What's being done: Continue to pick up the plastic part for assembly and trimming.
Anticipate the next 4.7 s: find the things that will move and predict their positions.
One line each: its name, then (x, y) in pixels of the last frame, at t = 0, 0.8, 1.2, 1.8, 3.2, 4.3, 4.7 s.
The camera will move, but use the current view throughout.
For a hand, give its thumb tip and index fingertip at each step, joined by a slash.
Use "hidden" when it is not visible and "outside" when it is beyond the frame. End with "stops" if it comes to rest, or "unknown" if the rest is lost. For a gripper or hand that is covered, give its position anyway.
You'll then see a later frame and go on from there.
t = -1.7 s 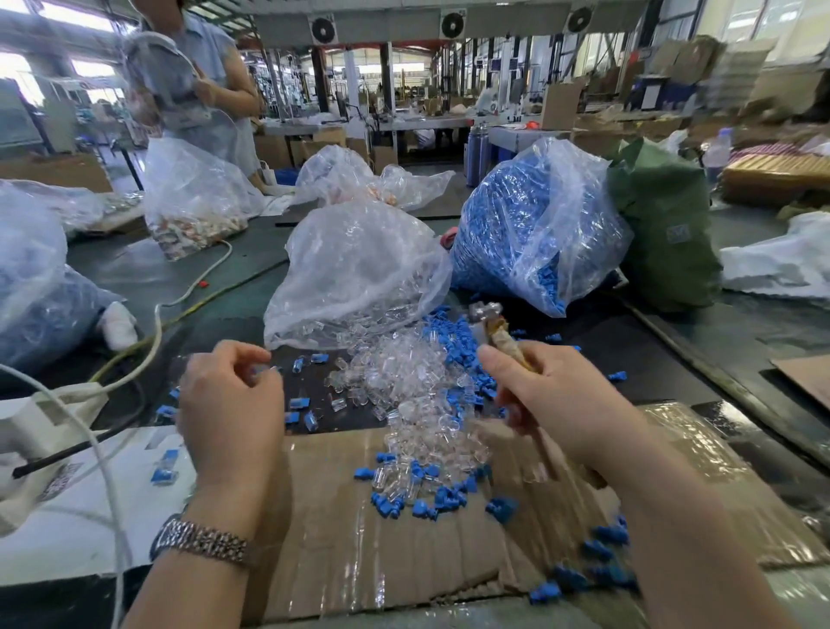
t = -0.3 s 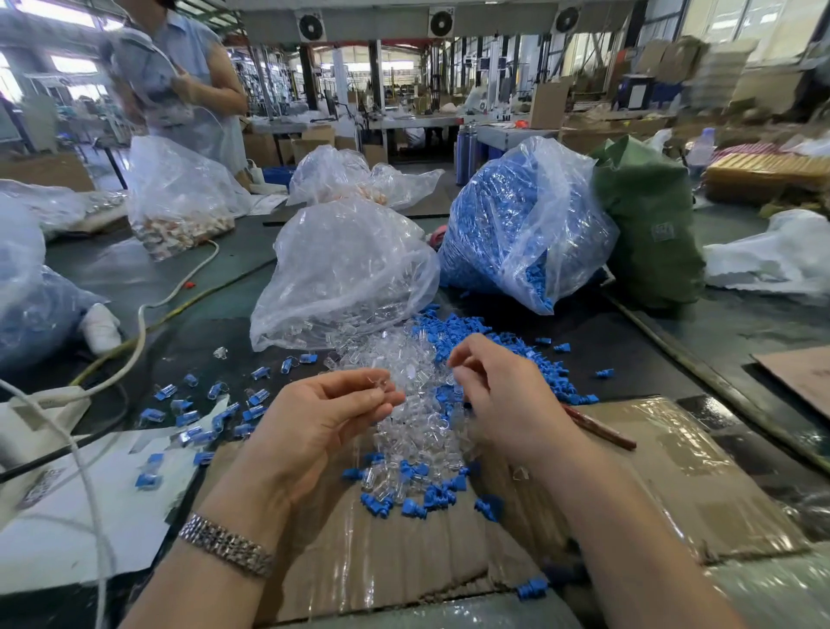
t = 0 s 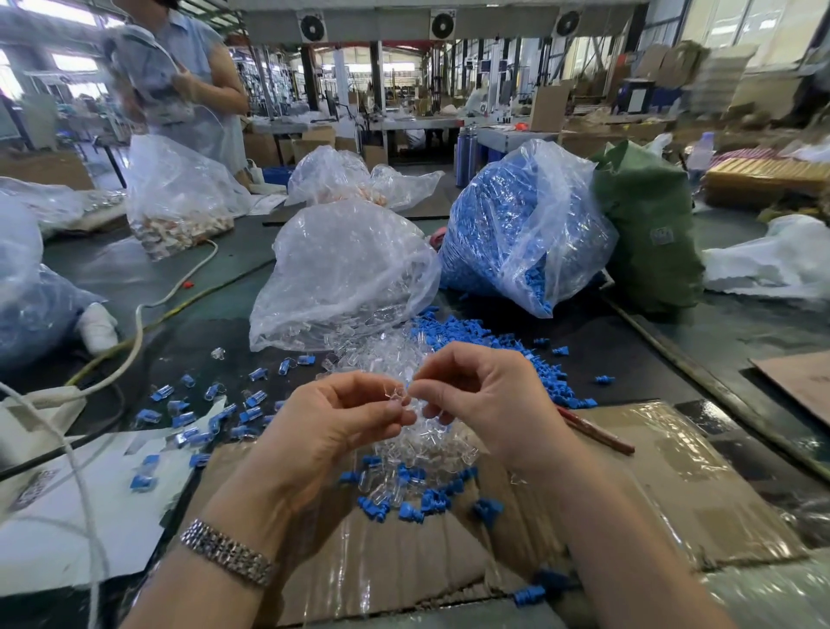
metal cutting pliers: (586, 427) (586, 427) (586, 427) (512, 383) (451, 386) (599, 440) (599, 440)
small blue plastic plug: (410, 388) (408, 395) (407, 395) (384, 368) hidden hidden hidden
small clear plastic housing: (396, 393) (396, 391) (397, 393) (378, 376) hidden hidden hidden
left hand: (396, 414)/(402, 396) (402, 413)/(406, 395) (404, 412)/(403, 396) (378, 390)/(379, 372) (355, 369)/(351, 357) (380, 426)/(394, 414) (376, 434)/(390, 421)
right hand: (412, 390)/(416, 384) (416, 398)/(412, 393) (414, 399)/(410, 393) (509, 392)/(533, 410) (428, 379)/(432, 427) (492, 396)/(480, 390) (499, 391)/(494, 390)

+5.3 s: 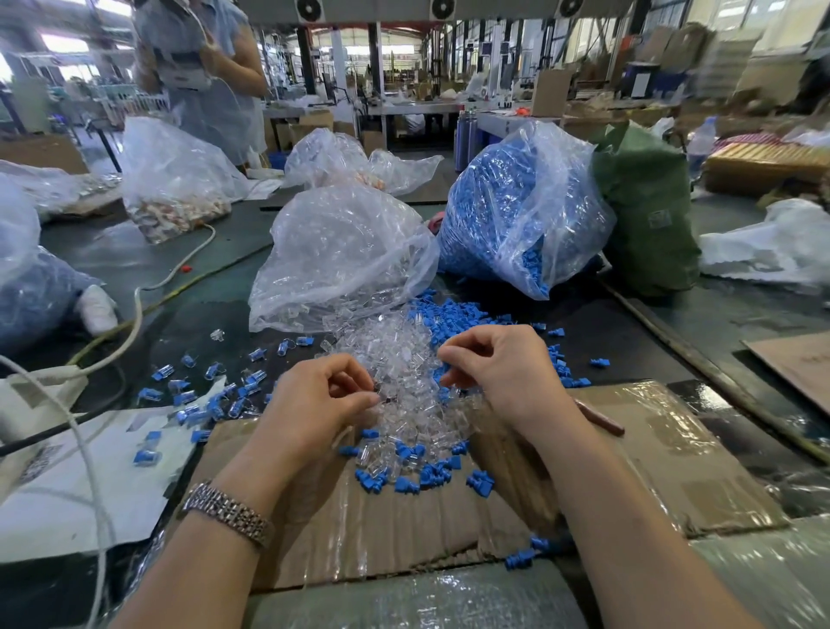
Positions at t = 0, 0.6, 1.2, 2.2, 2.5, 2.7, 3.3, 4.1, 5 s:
metal cutting pliers: (591, 412) (591, 412) (591, 412) (435, 375) (429, 383) (430, 379) (505, 342) (585, 410) (585, 410)
small blue plastic plug: hidden (407, 369) (408, 374) (377, 339) (391, 347) (392, 346) hidden hidden hidden
small clear plastic housing: (376, 389) (394, 371) (398, 373) (374, 348) hidden hidden hidden hidden hidden
left hand: (378, 399)/(369, 395) (395, 387)/(405, 365) (398, 390)/(405, 372) (375, 359)/(375, 337) (388, 367)/(393, 347) (388, 367)/(395, 346) (270, 367)/(282, 351) (360, 390)/(366, 378) (391, 380)/(399, 366)
right hand: (444, 350)/(441, 356) (420, 367)/(412, 359) (416, 377)/(411, 365) (423, 403)/(420, 421) (412, 405)/(415, 429) (406, 390)/(414, 429) (478, 346)/(505, 382) (463, 371)/(459, 372) (418, 359)/(410, 354)

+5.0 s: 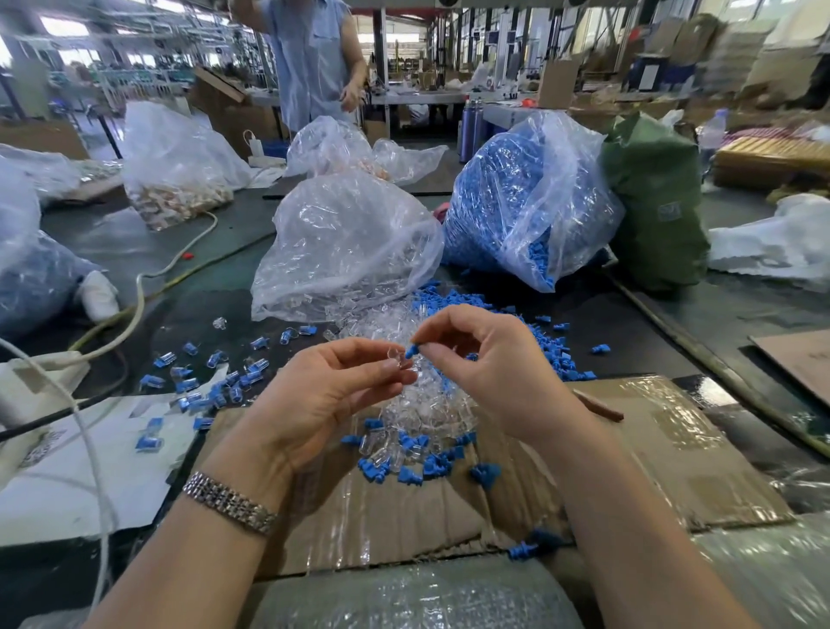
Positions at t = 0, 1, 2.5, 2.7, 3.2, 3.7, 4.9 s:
metal cutting pliers: (590, 403) (505, 372) (501, 337) (527, 354) (509, 364) (591, 406) (591, 406)
left hand: (393, 371)/(402, 356) (389, 372)/(396, 356) (283, 348)/(295, 337) (313, 369)/(334, 362) (390, 409)/(393, 400) (408, 404)/(410, 390) (395, 374)/(403, 364)
right hand: (422, 349)/(413, 345) (499, 386)/(531, 393) (468, 329)/(484, 372) (518, 365)/(542, 379) (496, 370)/(495, 339) (490, 358)/(484, 351) (435, 353)/(429, 347)

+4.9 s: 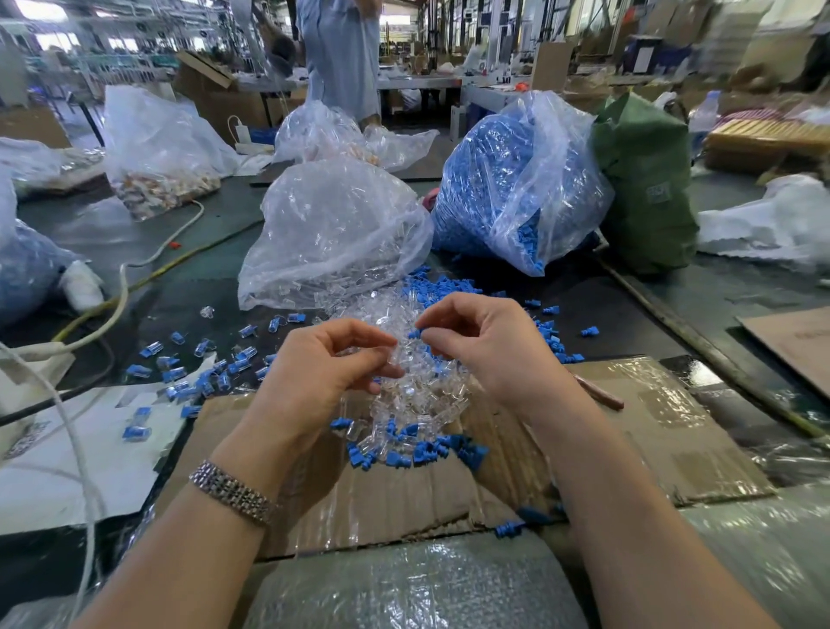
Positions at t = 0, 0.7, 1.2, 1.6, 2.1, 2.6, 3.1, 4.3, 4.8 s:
metal cutting pliers: (591, 389) (591, 389) (591, 389) (591, 389) (507, 353) (461, 336) (421, 360) (502, 345) (572, 381)
small blue plastic plug: (415, 335) (402, 349) (401, 333) (398, 337) (389, 326) (372, 307) (385, 320) hidden hidden
small clear plastic housing: (393, 348) (393, 348) (393, 327) (389, 335) (380, 327) (368, 316) hidden hidden hidden
left hand: (384, 358)/(392, 348) (394, 351)/(391, 328) (398, 351)/(400, 324) (390, 352)/(401, 338) (380, 340)/(391, 321) (364, 327)/(376, 311) (382, 337)/(389, 318) (364, 389)/(379, 377) (388, 406)/(391, 395)
right hand: (425, 337)/(418, 331) (408, 345)/(406, 341) (408, 333)/(405, 329) (406, 337)/(404, 337) (484, 376)/(538, 357) (437, 353)/(429, 378) (402, 372)/(401, 403) (488, 365)/(525, 337) (474, 344)/(469, 339)

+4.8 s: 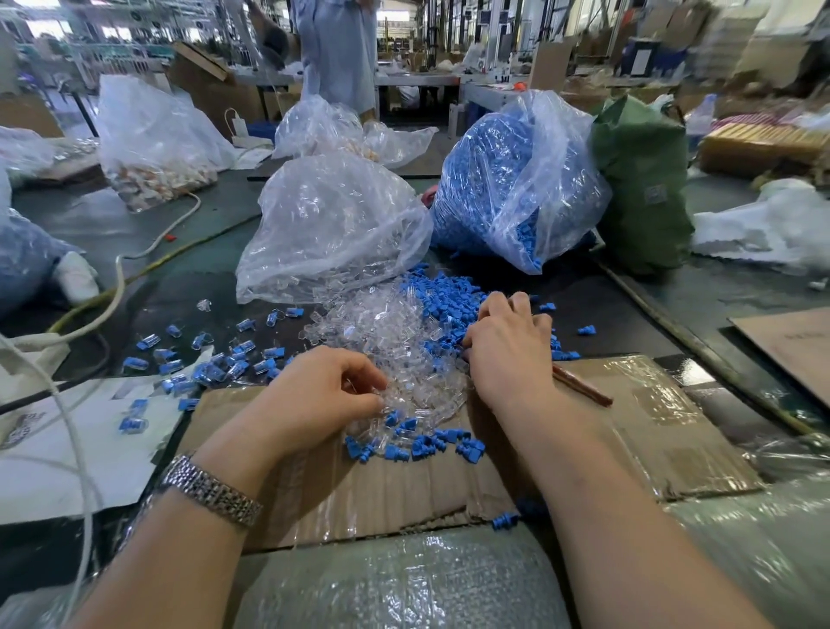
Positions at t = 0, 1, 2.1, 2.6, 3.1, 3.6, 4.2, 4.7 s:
metal cutting pliers: (575, 381) (575, 381) (575, 381) (575, 381) (575, 381) (501, 334) (480, 315) (423, 345)
small blue plastic plug: hidden hidden (405, 333) (402, 345) (402, 345) (391, 331) (373, 306) (383, 314)
small clear plastic housing: hidden hidden (390, 337) (394, 346) (393, 344) (382, 333) (367, 313) hidden
left hand: (388, 401)/(391, 390) (383, 377)/(380, 371) (397, 352)/(397, 336) (400, 362)/(404, 345) (399, 352)/(404, 340) (383, 347)/(388, 332) (363, 326)/(373, 312) (377, 331)/(384, 315)
right hand: (473, 340)/(468, 335) (457, 325)/(441, 337) (412, 338)/(403, 327) (406, 341)/(397, 340) (410, 345)/(407, 338) (461, 339)/(505, 312) (453, 345)/(447, 367) (404, 379)/(409, 401)

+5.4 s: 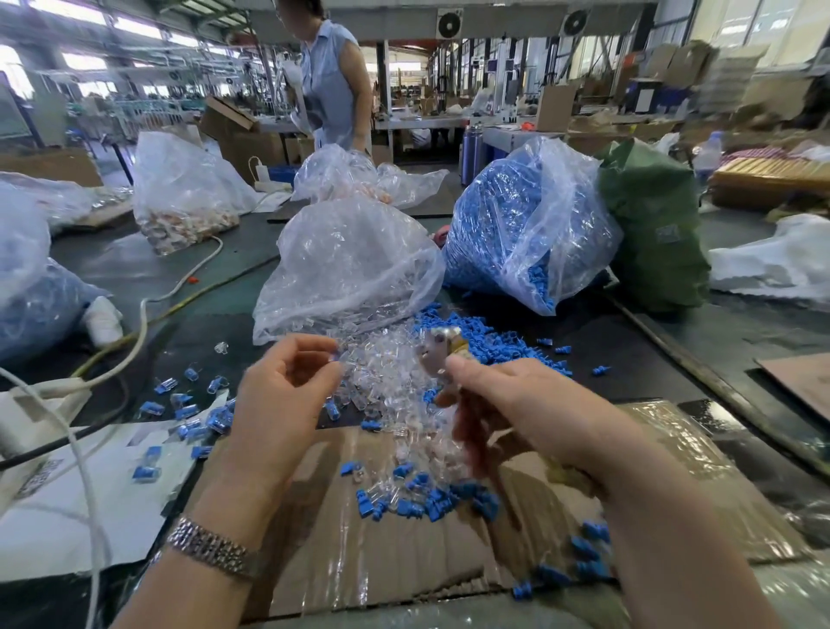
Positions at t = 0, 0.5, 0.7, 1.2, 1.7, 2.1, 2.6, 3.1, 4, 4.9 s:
metal cutting pliers: (454, 370) (515, 381) (605, 433) (605, 433) (605, 433) (605, 433) (605, 433) (605, 433) (605, 433) (438, 398)
small blue plastic plug: hidden hidden hidden hidden hidden (463, 388) (447, 376) (418, 381) (403, 380) (393, 356)
small clear plastic housing: hidden hidden hidden hidden hidden hidden (403, 412) (404, 387) (393, 381) (387, 363)
left hand: (343, 368)/(344, 353) (365, 411)/(380, 408) (376, 417)/(384, 411) (415, 434)/(427, 414) (405, 427)/(416, 412) (407, 429)/(402, 420) (400, 419)/(411, 405) (404, 400)/(414, 382) (395, 394)/(401, 378) (389, 374)/(394, 354)
right hand: (443, 361)/(444, 414) (494, 404)/(530, 382) (486, 389)/(485, 376) (485, 385)/(484, 381) (469, 387)/(464, 381) (467, 386)/(463, 380) (445, 382)/(449, 374) (424, 378)/(420, 375) (461, 370)/(490, 348) (421, 418)/(418, 439)

